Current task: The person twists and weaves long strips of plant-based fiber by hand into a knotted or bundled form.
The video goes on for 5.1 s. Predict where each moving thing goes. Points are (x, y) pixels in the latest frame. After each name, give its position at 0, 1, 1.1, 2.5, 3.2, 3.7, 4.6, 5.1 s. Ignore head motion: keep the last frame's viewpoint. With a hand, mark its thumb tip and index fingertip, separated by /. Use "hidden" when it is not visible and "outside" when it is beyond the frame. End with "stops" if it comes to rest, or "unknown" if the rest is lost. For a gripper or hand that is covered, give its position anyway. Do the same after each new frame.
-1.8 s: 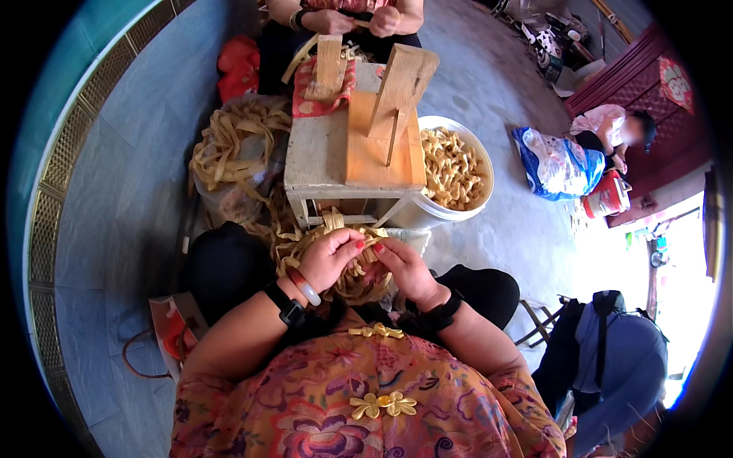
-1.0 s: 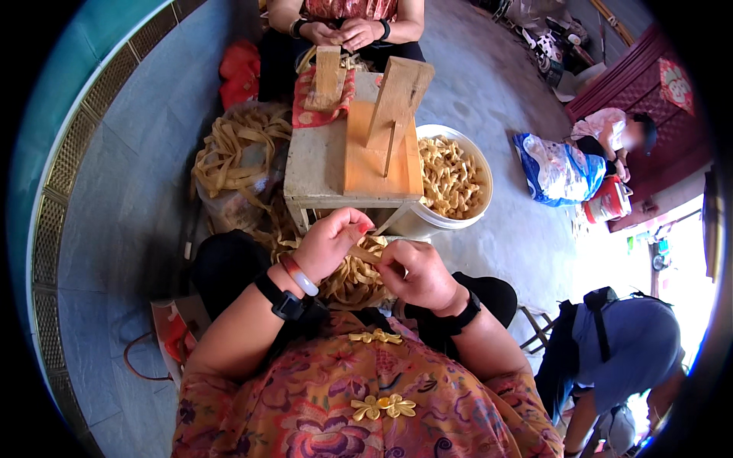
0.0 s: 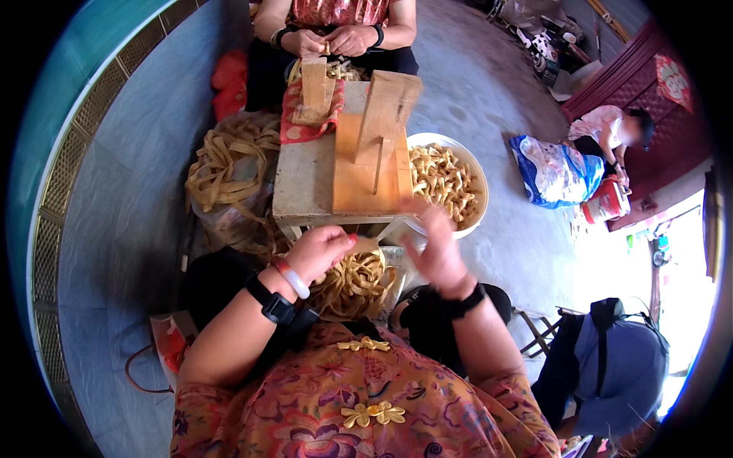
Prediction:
long tan fiber strip: (364, 244) (371, 274) (373, 278) (361, 278) (372, 217) (348, 214) (357, 272) (356, 293)
left hand: (354, 236)/(348, 248) (369, 286)/(373, 268) (373, 284)/(378, 265) (348, 259)/(349, 264) (354, 209)/(353, 218) (333, 212)/(336, 217) (347, 280)/(360, 267) (357, 305)/(368, 297)
right hand: (412, 231)/(411, 203) (380, 262)/(376, 262) (383, 263)/(377, 264) (372, 289)/(378, 292) (399, 222)/(398, 216) (441, 200)/(439, 193) (359, 320)/(348, 304) (366, 295)/(366, 290)

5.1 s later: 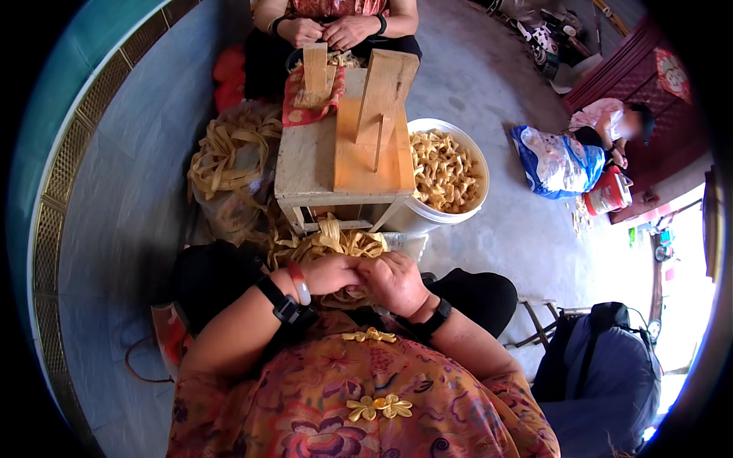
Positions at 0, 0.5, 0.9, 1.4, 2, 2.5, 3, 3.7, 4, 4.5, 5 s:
long tan fiber strip: (357, 273) (370, 260) (362, 249) (358, 252) (359, 260) (375, 175) (373, 228) (345, 243) (372, 248) (370, 265) (358, 256)
left hand: (358, 286)/(370, 278) (363, 263)/(369, 250) (359, 260)/(361, 254) (354, 250)/(359, 251) (359, 241)/(360, 241) (357, 170)/(357, 178) (362, 228)/(366, 231) (330, 252)/(341, 255) (352, 267)/(369, 255) (361, 270)/(368, 260) (355, 262)/(357, 258)
right hand: (368, 274)/(367, 268) (377, 268)/(374, 250) (376, 261)/(373, 255) (358, 261)/(368, 266) (368, 279)/(371, 268) (405, 179)/(403, 173) (390, 247)/(378, 227) (387, 262)/(381, 250) (365, 278)/(359, 268) (377, 261)/(369, 250) (367, 268)/(366, 262)

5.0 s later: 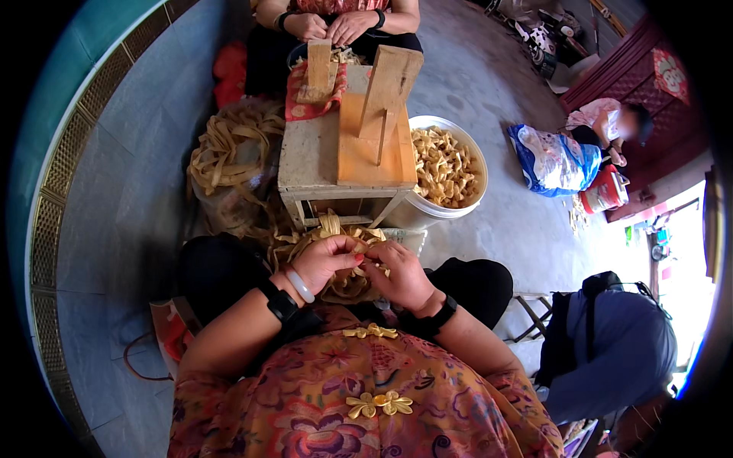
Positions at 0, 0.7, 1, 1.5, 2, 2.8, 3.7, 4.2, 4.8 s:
long tan fiber strip: (361, 248) (368, 250) (364, 246) (374, 156) (368, 238) (375, 256) (363, 254) (362, 255) (366, 265)
left hand: (357, 255)/(360, 251) (359, 240)/(366, 238) (359, 230)/(360, 239) (361, 145)/(355, 156) (361, 244)/(368, 248) (375, 268)/(378, 252) (357, 256)/(364, 247) (354, 257)/(361, 253) (353, 269)/(363, 259)
right hand: (370, 261)/(369, 254) (369, 272)/(375, 262) (387, 254)/(391, 248) (398, 160)/(401, 154) (380, 258)/(374, 245) (385, 245)/(383, 249) (371, 263)/(368, 250) (371, 260)/(367, 263) (383, 267)/(376, 267)

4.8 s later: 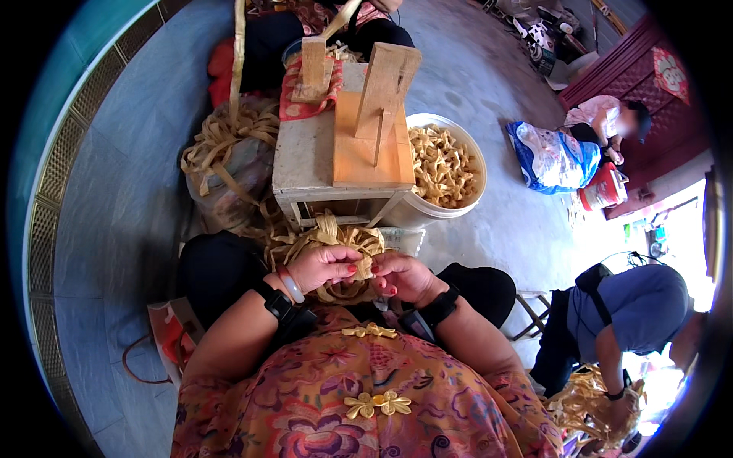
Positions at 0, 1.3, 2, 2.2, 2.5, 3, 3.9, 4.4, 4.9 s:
long tan fiber strip: (363, 267) (367, 216) (371, 215) (365, 243) (355, 233) (365, 262) (361, 250) (358, 255) (363, 239)
left hand: (351, 271)/(361, 261) (353, 203)/(345, 212) (361, 204)/(352, 215) (363, 240)/(364, 248) (340, 239)/(351, 231) (365, 268)/(368, 251) (355, 250)/(358, 244) (344, 241)/(349, 239) (348, 230)/(344, 236)
right hand: (380, 270)/(373, 270) (403, 222)/(402, 216) (411, 207)/(409, 181) (380, 256)/(371, 239) (367, 285)/(355, 274) (371, 248)/(368, 246) (363, 259)/(367, 259) (377, 266)/(378, 257) (392, 243)/(394, 239)

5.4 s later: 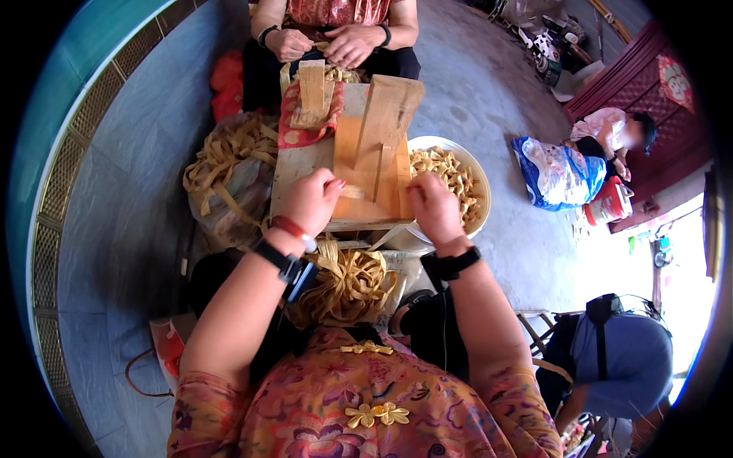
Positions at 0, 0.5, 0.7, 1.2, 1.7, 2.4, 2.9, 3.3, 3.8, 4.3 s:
long tan fiber strip: (354, 192) (362, 275) (333, 264) (358, 288) (358, 284) (353, 282) (338, 289) (356, 250) (372, 286) (370, 285)
left hand: (342, 183)/(334, 187) (343, 270)/(340, 282) (315, 249)/(319, 261) (359, 297)/(361, 290) (353, 293)/(355, 287) (340, 271)/(344, 268) (343, 286)/(358, 279) (348, 260)/(360, 267) (353, 285)/(352, 295) (358, 295)/(375, 281)
right hand: (415, 190)/(413, 183) (393, 273)/(388, 266) (377, 297)/(362, 283) (368, 280)/(366, 280) (370, 287)/(369, 271) (373, 289)/(373, 286) (385, 293)/(388, 285) (365, 306)/(361, 292) (399, 294)/(389, 280) (367, 311)/(366, 304)

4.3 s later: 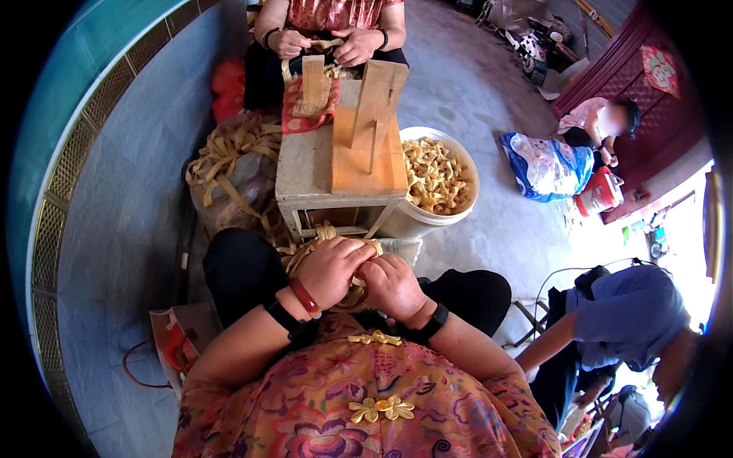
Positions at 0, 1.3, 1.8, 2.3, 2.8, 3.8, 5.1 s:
long tan fiber strip: (369, 252) (362, 253) (348, 264) (342, 271) (369, 238) (347, 203) (335, 270)
left hand: (358, 262)/(374, 247) (353, 257)/(360, 253) (335, 236)/(344, 238) (348, 279)/(351, 269) (348, 235)/(347, 232) (343, 197)/(360, 196) (334, 280)/(336, 269)
right hand: (367, 279)/(365, 271) (368, 260)/(371, 248) (365, 277)/(373, 292) (357, 286)/(356, 275) (392, 247)/(395, 242) (399, 213)/(396, 192) (421, 194)/(432, 177)

